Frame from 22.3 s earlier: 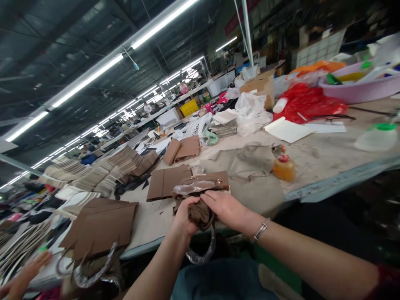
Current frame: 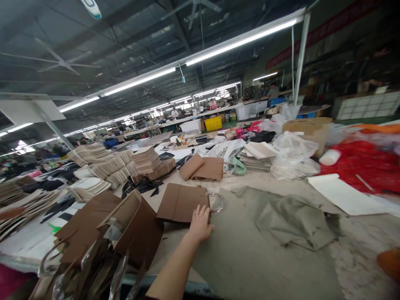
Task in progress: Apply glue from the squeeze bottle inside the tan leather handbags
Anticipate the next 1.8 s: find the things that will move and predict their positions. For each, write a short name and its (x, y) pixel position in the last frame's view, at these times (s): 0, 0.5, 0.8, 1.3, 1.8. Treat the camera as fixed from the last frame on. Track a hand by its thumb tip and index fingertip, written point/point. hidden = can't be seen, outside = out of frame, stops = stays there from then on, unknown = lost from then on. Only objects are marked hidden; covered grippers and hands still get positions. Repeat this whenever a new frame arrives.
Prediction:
tan leather handbag: (182, 204) (179, 201) (199, 198) (220, 246) (222, 277)
left hand: (213, 226)/(210, 209) (205, 176)/(205, 181) (184, 146)/(182, 154) (193, 205)/(195, 205) (196, 236)/(204, 229)

